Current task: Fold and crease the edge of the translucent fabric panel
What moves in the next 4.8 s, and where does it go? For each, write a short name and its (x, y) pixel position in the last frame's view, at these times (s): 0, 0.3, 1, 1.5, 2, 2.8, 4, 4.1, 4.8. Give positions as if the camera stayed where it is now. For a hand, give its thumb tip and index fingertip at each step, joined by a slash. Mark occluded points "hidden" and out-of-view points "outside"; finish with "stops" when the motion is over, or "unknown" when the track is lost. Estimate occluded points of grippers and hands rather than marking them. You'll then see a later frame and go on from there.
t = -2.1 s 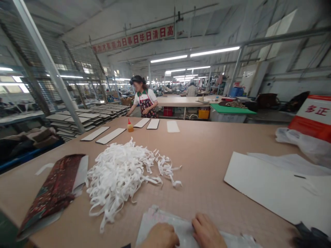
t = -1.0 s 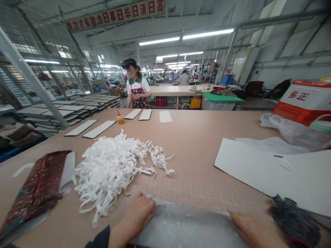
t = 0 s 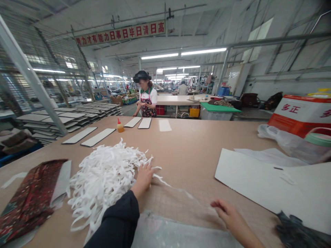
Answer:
translucent fabric panel with red patterned cloth: (181, 236) (181, 236) outside outside outside outside outside (207, 247) (218, 246)
white tape strip: (181, 192) (194, 207) (182, 229) (186, 230) (185, 231) (188, 231) (191, 225) (191, 223) (196, 224)
left hand: (152, 173)/(156, 172) (164, 187)/(169, 172) (148, 222)/(146, 226) (143, 225)/(144, 228) (141, 224)/(143, 227) (141, 228)/(147, 228) (184, 239)/(193, 230) (189, 243)/(196, 232) (186, 239)/(199, 230)
right hand: (216, 207)/(210, 208) (221, 221)/(214, 220) (221, 234)/(217, 237) (226, 239)/(224, 243) (225, 238)/(223, 242) (226, 238)/(223, 240) (227, 233)/(221, 231) (228, 233)/(222, 231) (245, 236)/(237, 228)

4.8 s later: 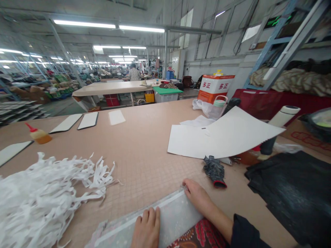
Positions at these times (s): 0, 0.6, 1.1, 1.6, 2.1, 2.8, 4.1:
translucent fabric panel with red patterned cloth: (165, 222) (160, 232) (157, 237) (155, 237) (166, 219) (167, 219) (163, 221)
white tape strip: (155, 207) (154, 211) (154, 214) (151, 214) (159, 205) (154, 206) (154, 207)
left hand: (147, 227)/(158, 209) (144, 235)/(153, 217) outside/(111, 246) (129, 244)/(141, 223) (153, 213)/(158, 207) (182, 190)/(182, 188) (180, 196)/(185, 189)
right hand: (188, 191)/(183, 189) (175, 214)/(164, 210) (195, 205)/(184, 201) (170, 214)/(161, 211) (194, 192)/(191, 192) (197, 192)/(194, 192) (187, 183)/(185, 184)

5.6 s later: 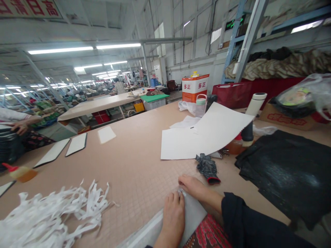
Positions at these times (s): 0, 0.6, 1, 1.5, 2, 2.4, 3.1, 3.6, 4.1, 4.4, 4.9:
translucent fabric panel with red patterned cloth: (165, 233) (165, 234) (166, 235) (166, 238) (159, 242) outside outside outside outside outside outside
white tape strip: (155, 221) (154, 222) (155, 223) (152, 225) (146, 229) hidden hidden hidden hidden hidden hidden
left hand: (177, 204)/(182, 195) (178, 205)/(182, 195) (179, 204)/(182, 194) (175, 202)/(177, 199) (172, 213)/(175, 209) (141, 243)/(147, 239) outside outside outside outside outside
right hand: (183, 186)/(180, 187) (183, 186)/(180, 187) (183, 189)/(180, 187) (183, 192)/(178, 194) (184, 206)/(178, 205) (187, 208)/(177, 205) (148, 243)/(147, 246) (158, 236)/(152, 242) outside outside outside

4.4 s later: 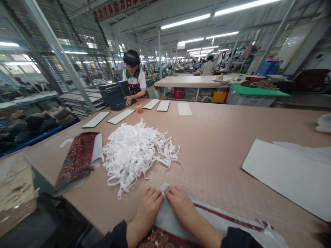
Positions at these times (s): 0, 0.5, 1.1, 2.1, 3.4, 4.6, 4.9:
translucent fabric panel with red patterned cloth: (194, 222) (196, 221) (198, 225) (194, 226) (195, 226) (200, 224) (203, 226)
left hand: (161, 200)/(165, 198) (161, 199)/(165, 198) (160, 198)/(164, 197) (159, 192)/(159, 189) (160, 198)/(165, 192) (164, 194)/(168, 195) (179, 200)/(183, 194)
right hand: (169, 199)/(165, 198) (166, 202)/(164, 200) (185, 198)/(181, 197) (167, 190)/(163, 192) (166, 186)/(163, 189) (225, 217)/(219, 217) (231, 224)/(224, 221)

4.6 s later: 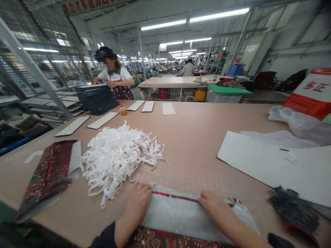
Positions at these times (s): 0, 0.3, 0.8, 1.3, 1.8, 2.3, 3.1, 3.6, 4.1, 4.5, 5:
translucent fabric panel with red patterned cloth: (184, 216) (185, 216) (185, 216) (186, 214) (192, 217) (203, 215) (208, 210) (211, 212) (211, 213) (213, 212) (216, 212)
left hand: (150, 195)/(153, 194) (163, 198)/(167, 191) unknown
right hand: (205, 204)/(200, 206) (208, 208)/(202, 208) (237, 242)/(229, 244) (207, 205)/(202, 205) (202, 204)/(199, 205) (245, 204)/(239, 205) (250, 210)/(246, 211) (249, 209)/(245, 210) (250, 210)/(246, 212) (251, 210)/(245, 210) (250, 204)/(247, 202)

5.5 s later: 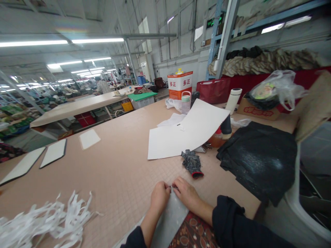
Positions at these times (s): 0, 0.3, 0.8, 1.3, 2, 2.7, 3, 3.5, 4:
translucent fabric panel with red patterned cloth: (160, 226) (160, 226) (160, 227) (159, 228) (160, 230) (160, 229) (160, 228) (156, 234) outside
left hand: (168, 188)/(169, 191) (167, 189)/(168, 192) (168, 195)/(170, 198) (166, 192)/(168, 194) (168, 196)/(170, 198) (163, 194)/(165, 196) (165, 191)/(167, 194) (169, 212)/(173, 205) (155, 243)/(160, 227)
right hand: (177, 188)/(173, 189) (177, 192)/(166, 184) (170, 189)/(171, 193) (172, 193)/(168, 193) (172, 195)/(170, 201) (175, 193)/(172, 195) (172, 194)/(166, 190) (172, 187)/(170, 189) (175, 202)/(165, 203)

